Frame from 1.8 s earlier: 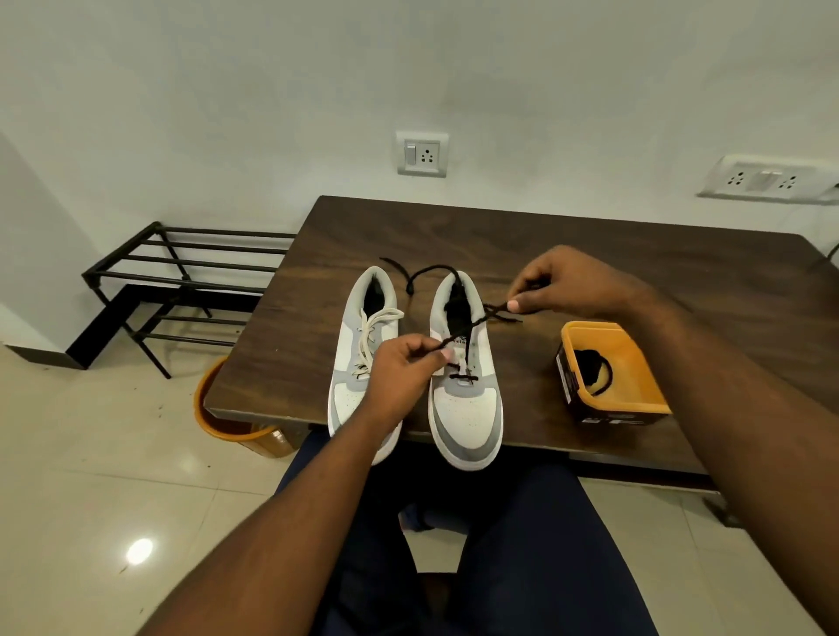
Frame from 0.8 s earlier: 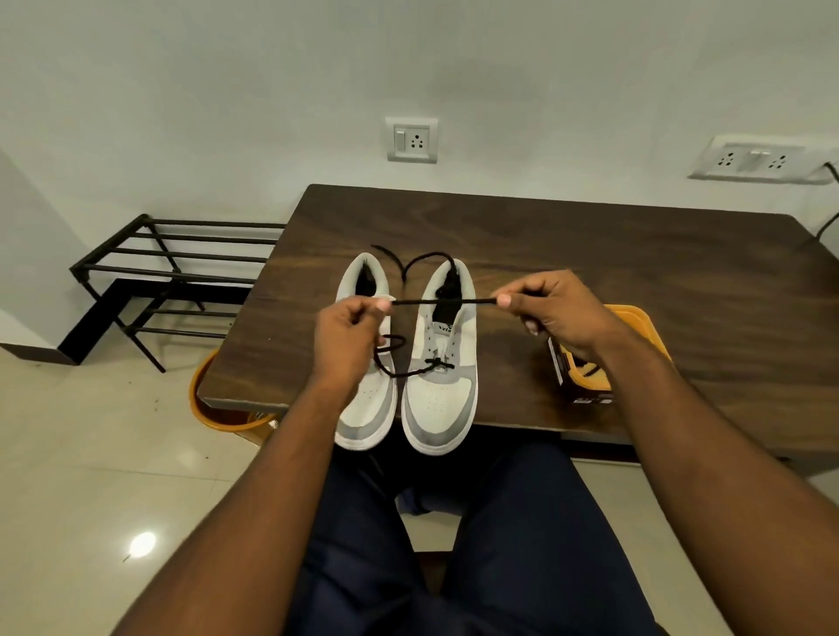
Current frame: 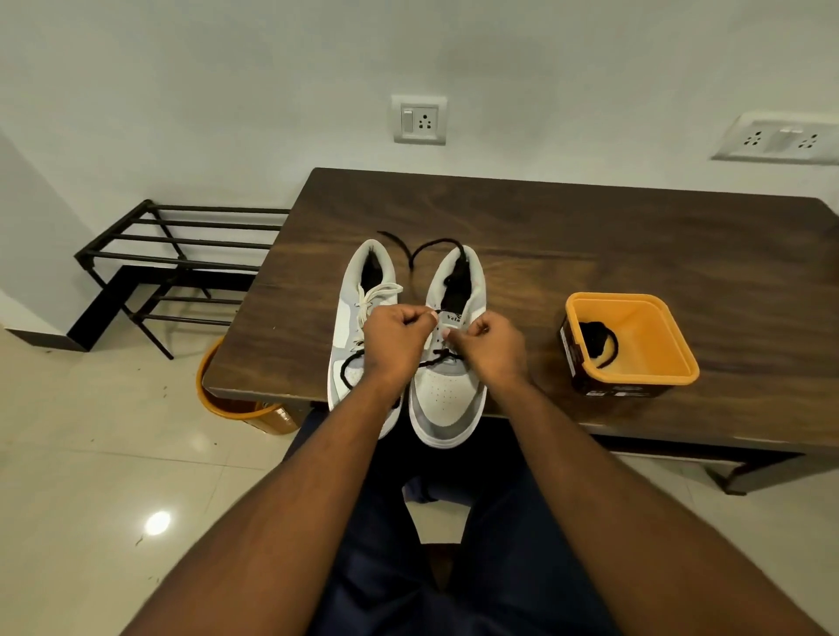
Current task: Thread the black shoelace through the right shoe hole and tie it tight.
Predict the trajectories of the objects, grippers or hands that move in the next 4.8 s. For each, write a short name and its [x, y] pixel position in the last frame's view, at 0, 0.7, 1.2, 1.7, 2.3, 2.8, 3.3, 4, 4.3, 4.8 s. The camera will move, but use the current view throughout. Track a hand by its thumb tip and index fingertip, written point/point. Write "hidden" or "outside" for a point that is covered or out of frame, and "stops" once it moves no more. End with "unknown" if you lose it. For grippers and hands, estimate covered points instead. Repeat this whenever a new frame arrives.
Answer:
black shoelace: [439, 351] [455, 340] [401, 342] [396, 343] [468, 352] [489, 301] [471, 331] [484, 328] [484, 321] [491, 326]
left hand: [432, 313]/[437, 313] [447, 326]/[454, 321] [454, 337]/[456, 344] [455, 343]/[462, 353] [475, 378]/[448, 336] [479, 372]/[446, 325] [475, 371]/[448, 326] [476, 373]/[446, 328] stops
right hand: [448, 325]/[468, 341] [466, 336]/[466, 350] [473, 343]/[469, 343] [476, 341]/[469, 354] [510, 333]/[504, 333] [547, 163]/[543, 185] [455, 341]/[462, 349] [490, 296]/[505, 312] [461, 341]/[464, 354] [495, 277]/[506, 295]

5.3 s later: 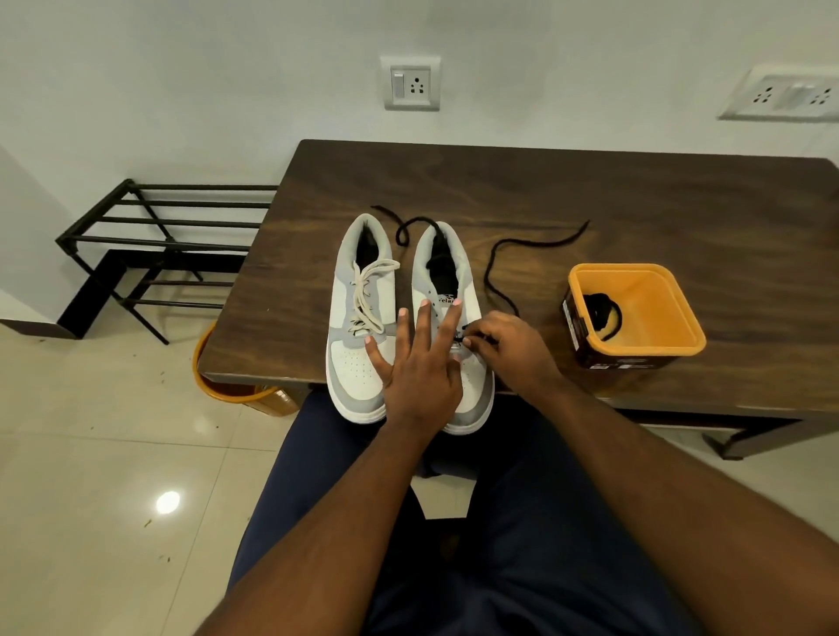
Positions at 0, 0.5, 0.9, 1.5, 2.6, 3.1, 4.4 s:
black shoelace: [490, 288] [486, 289] [472, 315] [477, 308] [465, 320] [467, 321] [452, 320]
left hand: [453, 353]/[451, 297] [466, 347]/[441, 289] [494, 355]/[436, 288] [496, 357]/[426, 286] [382, 253]/[402, 254] [461, 351]/[471, 365] [420, 298]/[417, 324]
right hand: [466, 338]/[463, 339] [473, 321]/[467, 318] [485, 311]/[476, 302] [455, 247]/[445, 230] [492, 385]/[480, 371] [527, 295]/[496, 292] [461, 310]/[453, 313]

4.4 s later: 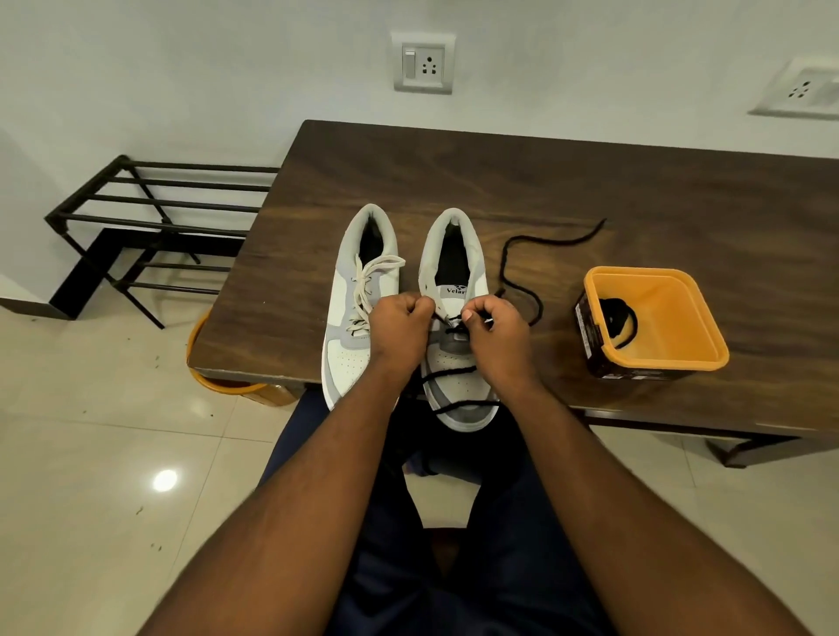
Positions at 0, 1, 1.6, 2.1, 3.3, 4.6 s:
left hand: [426, 298]/[421, 325] [433, 322]/[440, 339] [439, 313]/[448, 324] [441, 321]/[443, 321] [292, 283]/[293, 282] [425, 311]/[423, 319]
right hand: [468, 312]/[460, 316] [455, 318]/[446, 317] [453, 318]/[452, 312] [452, 316]/[447, 317] [482, 329]/[458, 315] [489, 322]/[485, 305]

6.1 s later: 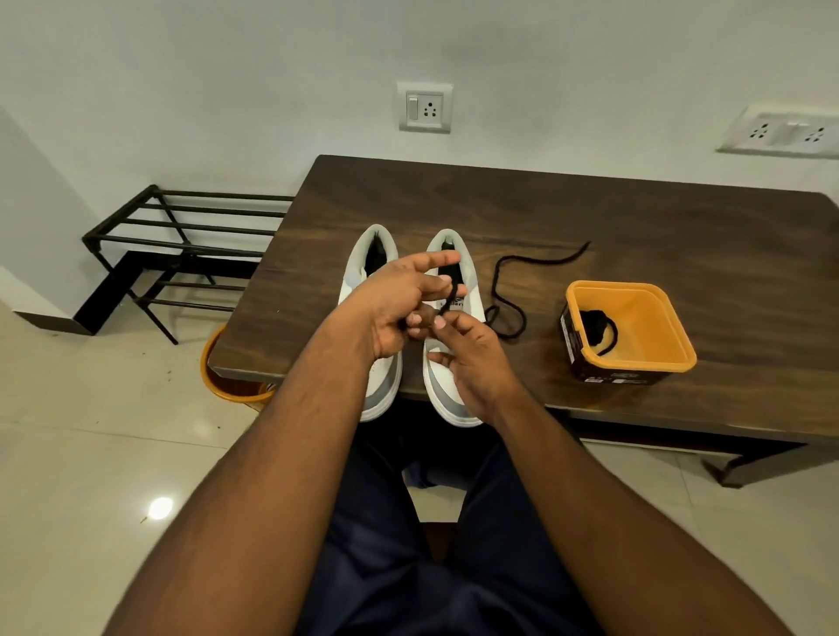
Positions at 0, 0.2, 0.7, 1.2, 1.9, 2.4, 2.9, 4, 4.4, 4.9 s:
black shoelace: [485, 315] [456, 330] [469, 326] [466, 330] [470, 328] [469, 324] [460, 323] [485, 313] [486, 311] [494, 300]
left hand: [439, 284]/[458, 265] [419, 282]/[424, 274] [458, 312]/[463, 314] [460, 309]/[457, 283] [467, 335]/[472, 325] [469, 324]/[463, 313] [446, 297]/[451, 295] [464, 307]/[462, 314] [471, 333]/[450, 300] [472, 332]/[449, 300]
right hand: [430, 317]/[424, 322] [466, 322]/[468, 334] [470, 324]/[475, 316] [458, 317]/[462, 305] [475, 320]/[470, 322] [474, 321]/[471, 316] [467, 308]/[473, 307] [483, 317]/[476, 315] [483, 307]/[479, 311] [521, 208]/[531, 234]

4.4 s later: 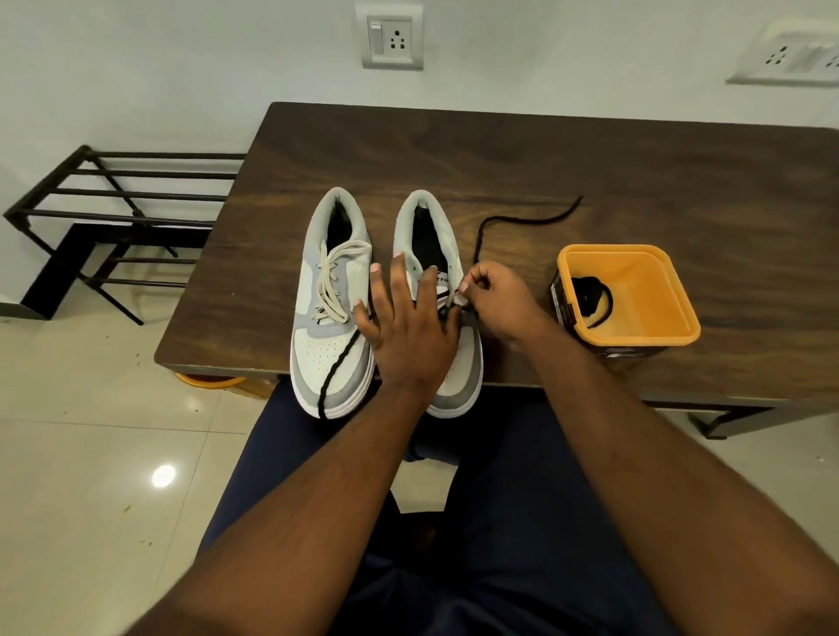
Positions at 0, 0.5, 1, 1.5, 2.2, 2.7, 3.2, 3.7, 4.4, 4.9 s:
black shoelace: [467, 286] [476, 275] [459, 292] [479, 249] [476, 271] [467, 266] [442, 311] [460, 310] [458, 312] [454, 316]
left hand: [451, 312]/[426, 275] [452, 311]/[425, 275] [450, 308]/[423, 275] [452, 311]/[425, 275] [453, 310]/[430, 277] [455, 310]/[437, 268] [414, 304]/[453, 315] [450, 374]/[445, 358] [396, 356]/[393, 360] [373, 342]/[372, 349]
right hand: [464, 282]/[459, 287] [504, 162]/[517, 194] [447, 291]/[447, 292] [537, 91]/[536, 101] [499, 214]/[484, 206] [481, 273]/[482, 262] [446, 315]/[436, 292] [497, 303]/[495, 289] [535, 271]/[529, 267] [498, 310]/[496, 297]

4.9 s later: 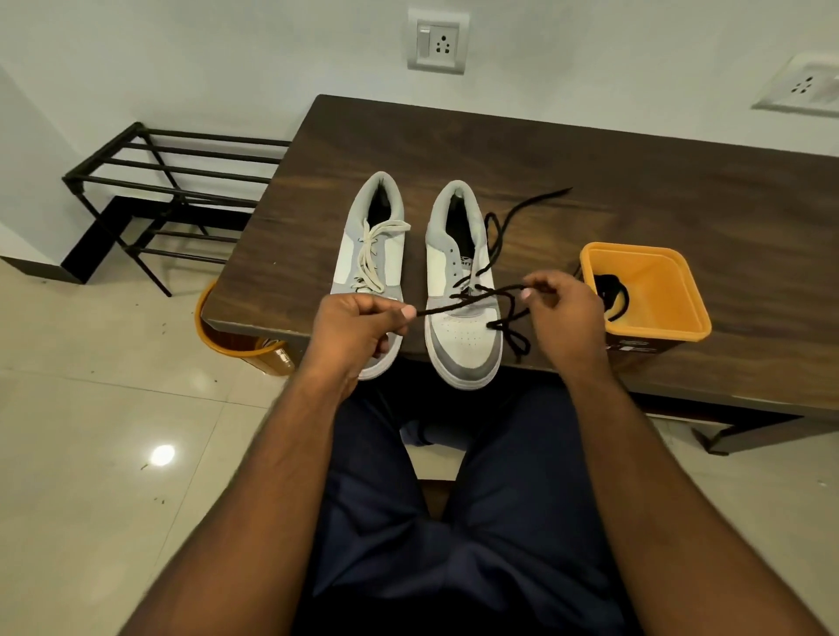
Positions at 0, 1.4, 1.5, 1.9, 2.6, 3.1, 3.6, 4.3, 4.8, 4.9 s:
black shoelace: [485, 291] [474, 283] [470, 284] [468, 289] [467, 290] [464, 270] [461, 279] [460, 282] stops
left hand: [411, 307]/[409, 314] [441, 283]/[465, 248] [443, 284]/[457, 253] [447, 276]/[447, 251] [444, 275]/[446, 270] [359, 216]/[362, 215] [392, 244]/[398, 247] [431, 256]/[435, 270] [451, 274]/[451, 268] [447, 277]/[444, 275]
right hand: [525, 290]/[523, 278] [474, 263]/[471, 257] [472, 263]/[469, 260] [461, 263]/[453, 267] [456, 261]/[459, 290] [456, 295]/[460, 258] [435, 312]/[474, 258] [425, 301]/[475, 264] [428, 307]/[474, 267] [429, 307]/[475, 267]

